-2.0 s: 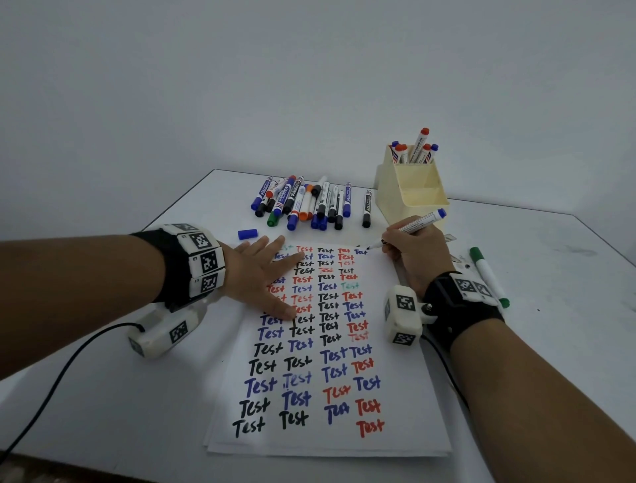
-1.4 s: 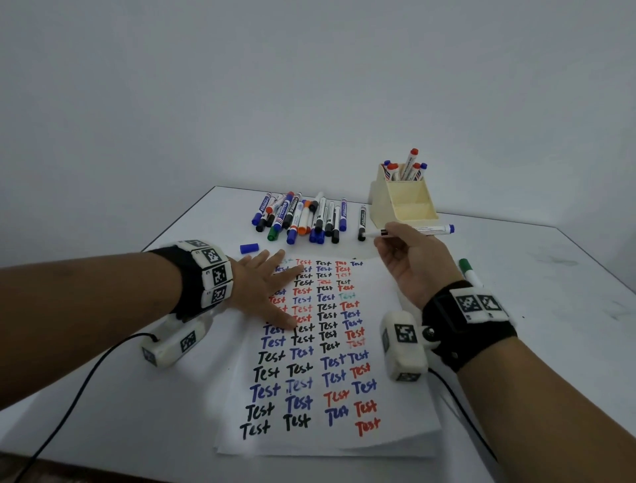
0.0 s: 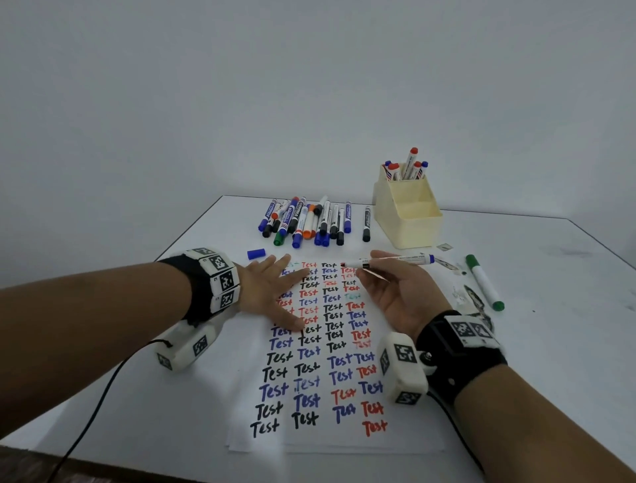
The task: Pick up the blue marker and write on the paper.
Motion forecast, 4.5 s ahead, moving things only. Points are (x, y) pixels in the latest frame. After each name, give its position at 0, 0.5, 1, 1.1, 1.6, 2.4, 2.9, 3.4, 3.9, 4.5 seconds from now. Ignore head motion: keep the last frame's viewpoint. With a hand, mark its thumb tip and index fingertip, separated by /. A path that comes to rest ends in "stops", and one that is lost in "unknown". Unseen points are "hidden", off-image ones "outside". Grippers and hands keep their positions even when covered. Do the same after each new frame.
white marker with blue end: (392, 261) (383, 261) (369, 259) (367, 259) (364, 259) (362, 260) (359, 260) (360, 260) (365, 244) (414, 153)
blue marker cap: (256, 253) (263, 251) (301, 252) (308, 253) (314, 255) (320, 263) (319, 262) (321, 259) (325, 247) (397, 178)
left hand: (302, 331)/(306, 269) (266, 254)/(264, 241) (299, 256)/(304, 248) (306, 257)/(310, 248) (313, 260)/(318, 253) (316, 263)/(320, 263) (313, 259)/(320, 261) (319, 292)/(300, 244) (297, 319)/(293, 264) (295, 320)/(293, 263)
right hand: (374, 261)/(369, 257) (379, 258)/(380, 256) (376, 258)/(372, 254) (375, 258)/(371, 255) (371, 259)/(369, 256) (367, 256)/(364, 256) (366, 256)/(362, 255) (373, 258)/(373, 253) (380, 239)/(380, 234) (426, 139)/(424, 119)

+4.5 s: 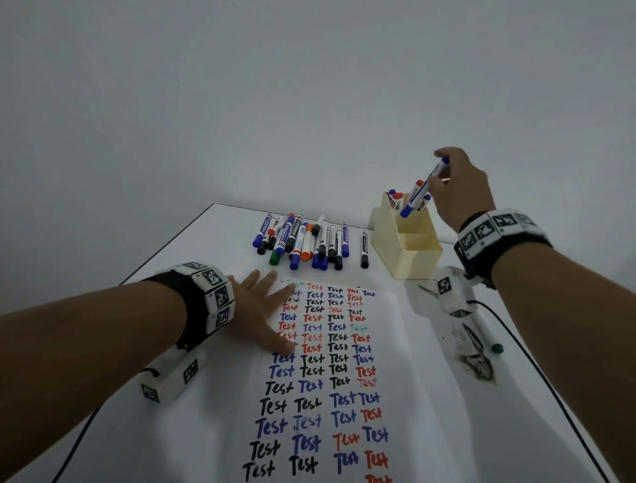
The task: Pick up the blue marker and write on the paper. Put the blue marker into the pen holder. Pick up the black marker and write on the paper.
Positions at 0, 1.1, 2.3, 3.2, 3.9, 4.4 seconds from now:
white marker with blue end: (424, 187) (404, 215) stops
black marker: (365, 249) (365, 250) (391, 281) (370, 300) (376, 298) (378, 299)
black marker cap: (365, 262) (364, 264) (371, 305) (335, 303) (310, 281) (254, 270)
left hand: (292, 352)/(289, 286) (290, 354)/(290, 288) (293, 353)/(290, 286) (344, 313)/(343, 291) (312, 284)/(316, 271) (257, 271)/(257, 268)
right hand: (437, 175)/(437, 155) (350, 247)/(353, 245) (388, 272)/(381, 280) (386, 303)/(377, 297) (390, 297)/(380, 296) (392, 296)/(381, 296)

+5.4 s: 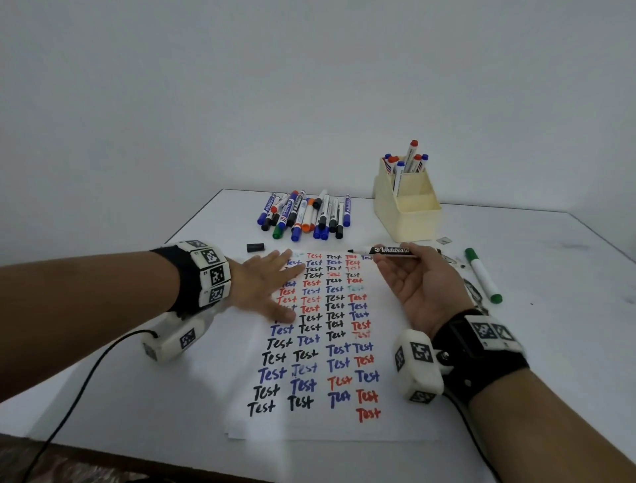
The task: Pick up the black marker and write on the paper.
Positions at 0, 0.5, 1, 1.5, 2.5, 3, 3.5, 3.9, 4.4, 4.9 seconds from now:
black marker: (395, 250) (406, 235) (404, 244) (404, 245) (412, 244) (413, 243) (415, 238) (387, 249) (379, 253) (373, 248)
black marker cap: (255, 247) (255, 247) (255, 247) (255, 247) (255, 247) (255, 247) (255, 247) (255, 247) (261, 247) (289, 246)
left hand: (296, 321)/(302, 264) (294, 321)/(302, 264) (294, 322)/(302, 265) (294, 323)/(302, 266) (293, 322)/(301, 265) (294, 321)/(302, 265) (296, 323)/(302, 265) (294, 321)/(302, 265) (282, 259)/(282, 235) (287, 250)/(293, 245)
right hand: (405, 243)/(398, 249) (389, 239)/(390, 235) (388, 248)/(389, 249) (387, 248)/(389, 249) (396, 249)/(395, 251) (398, 249)/(398, 250) (398, 238)/(403, 234) (381, 248)/(375, 246) (372, 250)/(372, 249) (372, 248)/(372, 242)

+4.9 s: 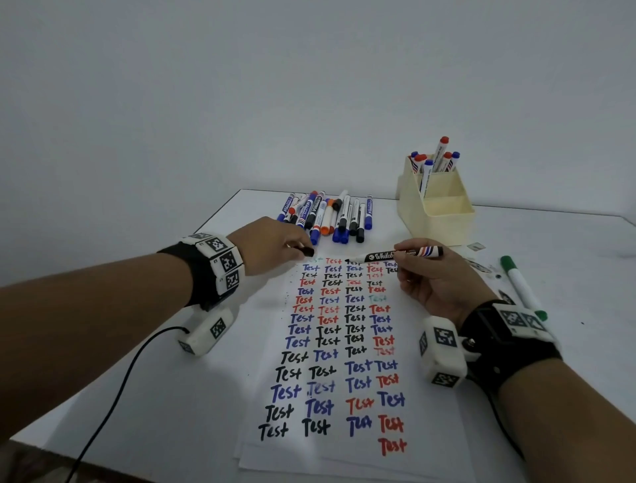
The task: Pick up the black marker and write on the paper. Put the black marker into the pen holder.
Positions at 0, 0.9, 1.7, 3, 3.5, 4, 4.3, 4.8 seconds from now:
black marker: (397, 255) (394, 254) (393, 259) (473, 150) (435, 172) (433, 179) stops
black marker cap: (306, 251) (351, 255) (352, 266) (443, 171) hidden hidden hidden hidden
left hand: (304, 255)/(311, 250) (345, 255)/(352, 252) (347, 266)/(350, 266) (313, 315)/(311, 258) (311, 314)/(311, 258) (311, 314)/(311, 257) (312, 316)/(312, 258) (315, 278)/(311, 257)
right hand: (397, 256)/(397, 248) (395, 255)/(391, 247) (391, 258)/(387, 252) (476, 146)/(482, 131) (437, 168)/(441, 155) (423, 180)/(445, 161) (381, 235)/(378, 239) (386, 261)/(381, 257)

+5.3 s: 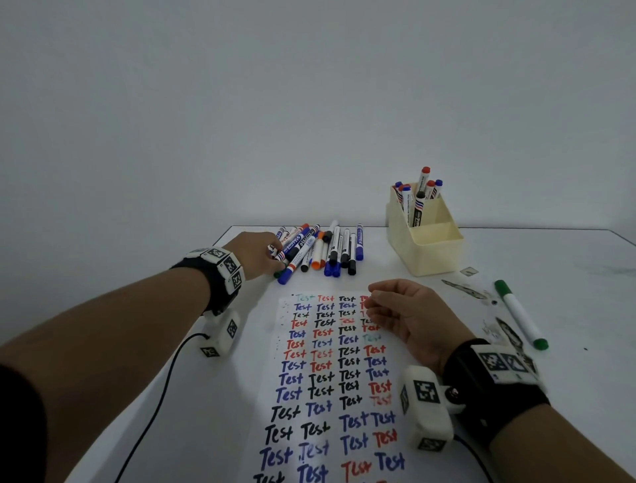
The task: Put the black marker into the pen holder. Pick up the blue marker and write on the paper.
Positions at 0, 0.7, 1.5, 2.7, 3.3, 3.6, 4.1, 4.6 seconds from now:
blue-labelled marker: (284, 249) (288, 236) (368, 284) (397, 285) (390, 286) (389, 288) (395, 284) (429, 276)
blue marker cap: hidden hidden (375, 314) (363, 289) (259, 281) (260, 287) (258, 289) (256, 293)
left hand: (285, 265)/(281, 251) (269, 238)/(271, 237) (361, 249)/(374, 244) (369, 289)/(366, 295) (258, 288)/(264, 276) (258, 293)/(265, 279) (301, 343)/(307, 295) (304, 381)/(308, 307)
right hand: (375, 296)/(369, 292) (374, 296)/(369, 291) (364, 295)/(364, 282) (376, 280)/(386, 289) (380, 278)/(382, 285) (381, 279)/(383, 292) (388, 272)/(388, 280) (424, 259)/(416, 266)

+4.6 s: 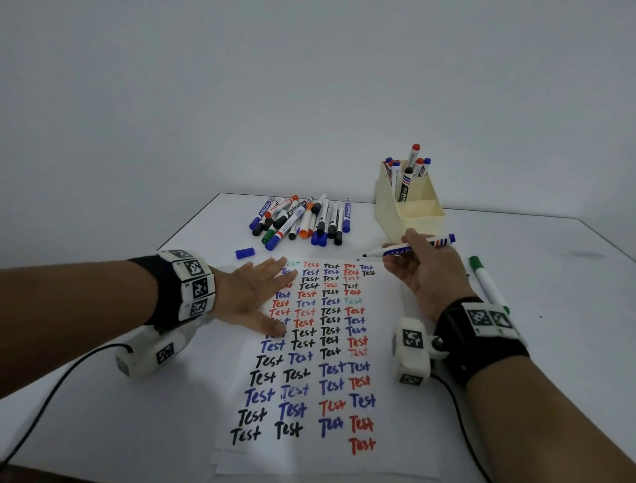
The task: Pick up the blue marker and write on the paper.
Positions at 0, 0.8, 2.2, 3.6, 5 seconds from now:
blue-labelled marker: (410, 247) (406, 255) (414, 254) (386, 262) (378, 252)
blue marker cap: (244, 253) (244, 253) (244, 253) (244, 253) (321, 253)
left hand: (288, 334)/(294, 272) (288, 333)/(295, 273) (287, 332)/(296, 273) (287, 326)/(295, 273) (321, 258)/(324, 249)
right hand: (408, 230)/(400, 237) (381, 261)/(386, 262) (389, 262)/(394, 263) (377, 257)/(375, 256) (383, 253)/(383, 248)

